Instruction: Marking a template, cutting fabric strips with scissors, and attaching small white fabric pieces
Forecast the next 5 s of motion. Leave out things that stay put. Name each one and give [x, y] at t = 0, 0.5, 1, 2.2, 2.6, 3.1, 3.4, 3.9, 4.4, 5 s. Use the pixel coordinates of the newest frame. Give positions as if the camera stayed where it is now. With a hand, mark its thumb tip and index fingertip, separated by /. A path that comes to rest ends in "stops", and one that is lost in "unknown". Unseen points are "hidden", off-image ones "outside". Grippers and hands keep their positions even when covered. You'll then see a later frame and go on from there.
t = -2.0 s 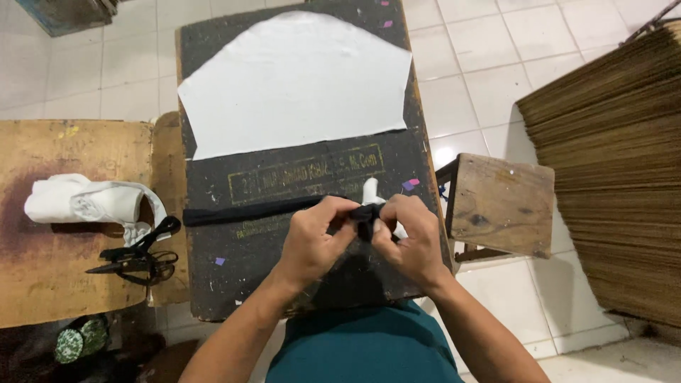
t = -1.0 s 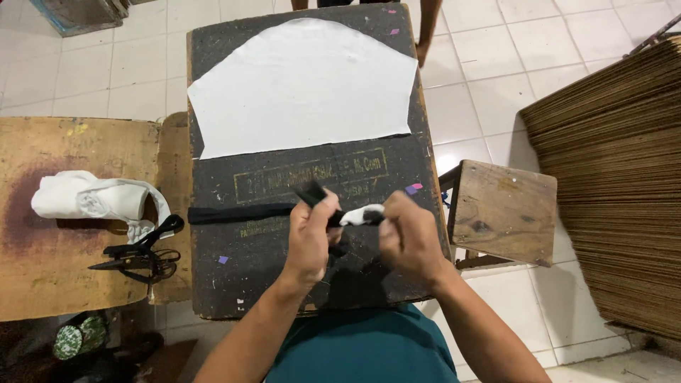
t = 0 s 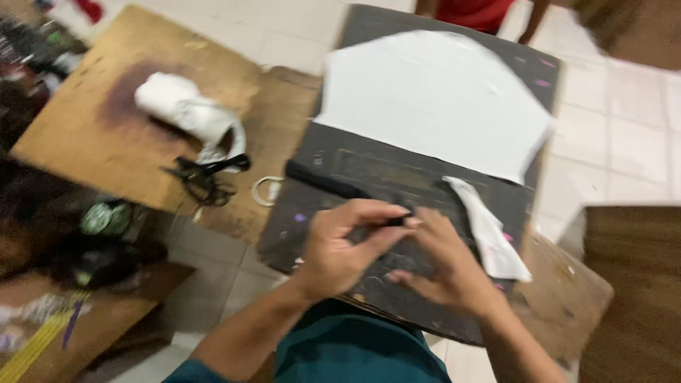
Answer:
long black fabric strip: [356, 194] [365, 172] [432, 158] [405, 164] [388, 159] [410, 122] [414, 128] [409, 143] [434, 201] [400, 146]
large black scissors: [198, 183] [198, 183] [203, 184] [443, 148] [485, 241] [437, 212] [426, 213] [460, 266] [583, 371] [430, 250]
left hand: [393, 225]/[395, 204] [215, 151]/[215, 143] [197, 172]/[199, 186] [299, 208]/[291, 191] [305, 183]/[320, 167] [390, 186]/[389, 156] [384, 163]/[381, 145] [373, 195]/[389, 176] [364, 42]/[351, 53] [390, 200]/[381, 213]
right hand: [392, 265]/[395, 232] [386, 183]/[386, 177] [459, 159]/[455, 165] [423, 159]/[407, 173] [483, 244]/[457, 266] [406, 231]/[410, 210] [393, 210]/[393, 204] [424, 270]/[413, 266] [542, 359]/[533, 339] [407, 243]/[412, 250]

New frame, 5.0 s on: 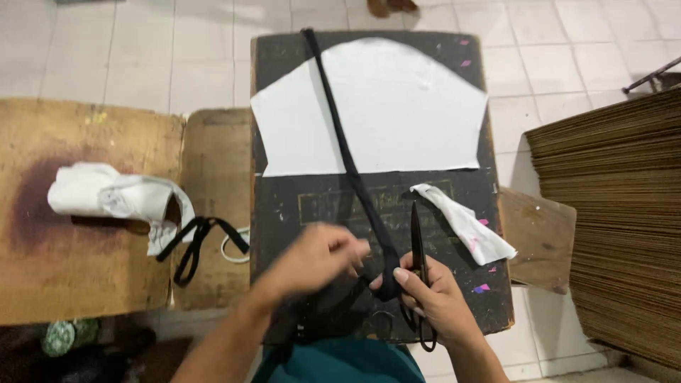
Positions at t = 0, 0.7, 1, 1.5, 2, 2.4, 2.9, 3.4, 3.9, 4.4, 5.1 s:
long black fabric strip: [354, 176] [346, 203] [344, 206] [350, 211] [342, 219] [348, 217] [353, 219] [343, 217] stops
large black scissors: [419, 268] [409, 287] [403, 295] [410, 297] [441, 315] [494, 355] [494, 265] [420, 232] [417, 237] [423, 233] [417, 248]
left hand: [365, 238]/[361, 250] [364, 271]/[356, 261] [367, 270]/[359, 272] [357, 270]/[356, 272] [355, 270]/[361, 257] [366, 286]/[367, 255] [368, 287]/[369, 251] [359, 281]/[358, 257] [354, 270]/[351, 274] [367, 290]/[366, 273] [347, 273]/[363, 273]
right hand: [397, 272]/[404, 276] [381, 299]/[386, 286] [381, 309]/[383, 303] [390, 311]/[385, 306] [433, 312]/[424, 296] outside/[442, 382] [464, 337]/[441, 287] [377, 290]/[403, 283] [372, 295]/[396, 278] [380, 287]/[402, 277] [379, 310]/[398, 295]

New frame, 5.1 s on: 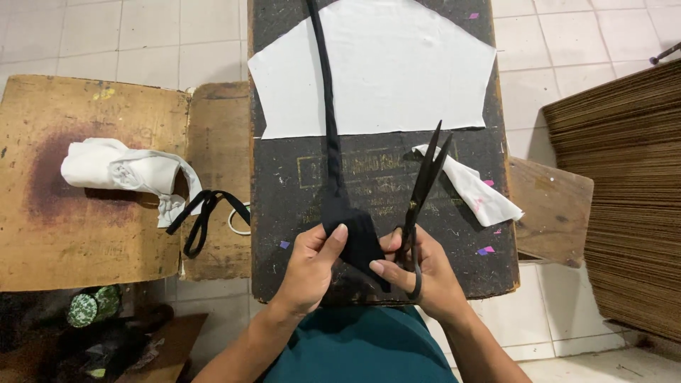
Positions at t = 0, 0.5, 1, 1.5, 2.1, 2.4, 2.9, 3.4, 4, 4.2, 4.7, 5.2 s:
long black fabric strip: [335, 176] [336, 178] [337, 164] [321, 159] [328, 162] [328, 164] [330, 164] [334, 164] [335, 167] [338, 168] [343, 178] [345, 178]
large black scissors: [414, 204] [444, 193] [456, 175] [431, 249] [393, 266] [389, 264] [388, 266] [385, 261] stops
left hand: [343, 230]/[360, 231] [352, 226]/[352, 193] [354, 208]/[348, 167] [341, 199]/[326, 151] [351, 213]/[339, 154] [352, 216]/[340, 156] [349, 216]/[337, 152] [356, 224]/[348, 159] [362, 232]/[355, 166] [364, 238]/[362, 177] [372, 253]/[373, 204] [370, 255]/[372, 204]
right hand: [375, 266]/[395, 251] [389, 242]/[410, 233] [393, 218]/[415, 209] [441, 297]/[418, 282] [417, 312]/[408, 312] [408, 305]/[402, 309] [396, 304]/[407, 314] [402, 306]/[398, 311] [386, 296]/[401, 308] [388, 300]/[399, 310] [393, 292]/[391, 301] [386, 296]/[399, 307]

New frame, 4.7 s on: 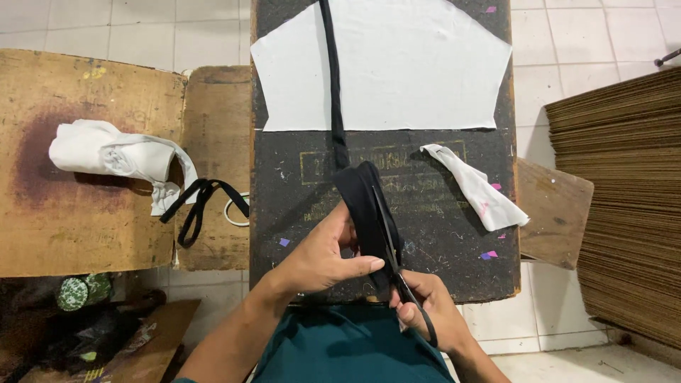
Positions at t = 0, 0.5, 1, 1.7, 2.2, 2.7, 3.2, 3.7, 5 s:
long black fabric strip: [353, 181] [355, 181] [346, 172] [350, 175] [352, 178] [358, 175] [361, 175] [344, 162] [356, 176]
large black scissors: [396, 268] [394, 263] [392, 269] [393, 269] [395, 268] [394, 272] [396, 268] [391, 267] [434, 135]
left hand: [381, 261]/[383, 209] [379, 263]/[382, 209] [355, 208]/[363, 184] [371, 231]/[379, 204] [378, 244]/[387, 210] [383, 250]/[391, 215] [384, 255]/[392, 213] [352, 186]/[352, 182] [360, 196]/[353, 195]
right hand: [402, 304]/[396, 309] [391, 303]/[403, 314] [389, 312]/[405, 319] [402, 322]/[398, 315] [400, 312]/[403, 312] [409, 323]/[399, 314] [394, 306]/[403, 316] [388, 311]/[403, 315] [382, 196]/[401, 184]

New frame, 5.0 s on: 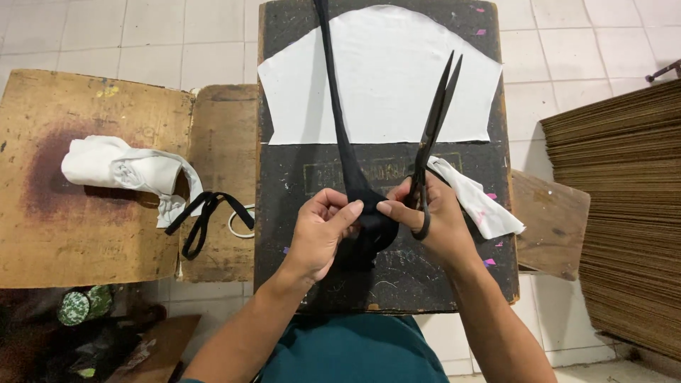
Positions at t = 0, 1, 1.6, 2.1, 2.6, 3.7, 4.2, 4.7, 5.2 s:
long black fabric strip: [355, 186] [362, 186] [350, 185] [353, 188] [357, 190] [364, 192] [367, 196] [355, 185] [352, 184]
large black scissors: [428, 147] [433, 159] [421, 282] [418, 297] [403, 280] [397, 271] [399, 274] [397, 281] [394, 283]
left hand: [359, 205]/[353, 205] [363, 207]/[361, 203] [359, 208]/[367, 193] [361, 214]/[367, 186] [370, 230]/[368, 193] [376, 243]/[383, 207] [375, 240]/[384, 213] [363, 198]/[346, 204] [366, 204]/[368, 196]
right hand: [380, 204]/[398, 194] [390, 215]/[407, 199] [449, 337]/[414, 319] [446, 355]/[419, 335] [422, 335]/[402, 320] [404, 316]/[403, 320] [396, 316]/[409, 326] [390, 326]/[408, 327] [391, 329]/[406, 328]

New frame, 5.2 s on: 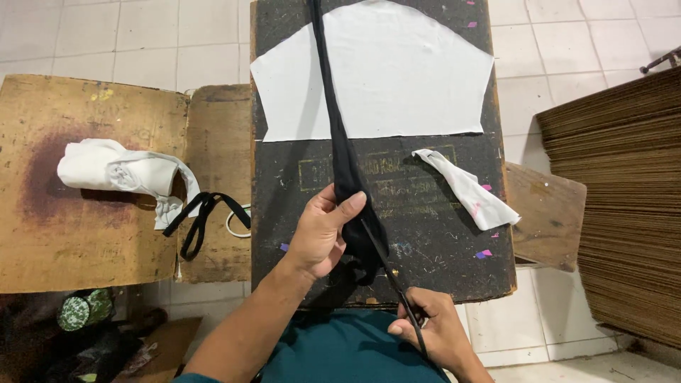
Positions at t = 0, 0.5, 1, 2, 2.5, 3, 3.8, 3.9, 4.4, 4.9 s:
long black fabric strip: [347, 179] [347, 178] [359, 188] [361, 192] [364, 193] [354, 189] [367, 193] stops
left hand: [361, 198]/[363, 190] [356, 199]/[367, 192] [374, 232]/[377, 204] [377, 247]/[383, 211] [353, 210]/[366, 202] [356, 204]/[352, 196] [368, 224]/[370, 197] [368, 225]/[370, 198] [367, 230]/[372, 198] [375, 239]/[385, 208]
right hand: [389, 322]/[405, 322] [392, 323]/[405, 325] [411, 324]/[401, 319] [407, 315]/[402, 311] [395, 311]/[409, 320] [390, 313]/[406, 318] [416, 323]/[400, 316] [415, 322]/[397, 313] [401, 311]/[413, 323] [406, 313]/[407, 313]

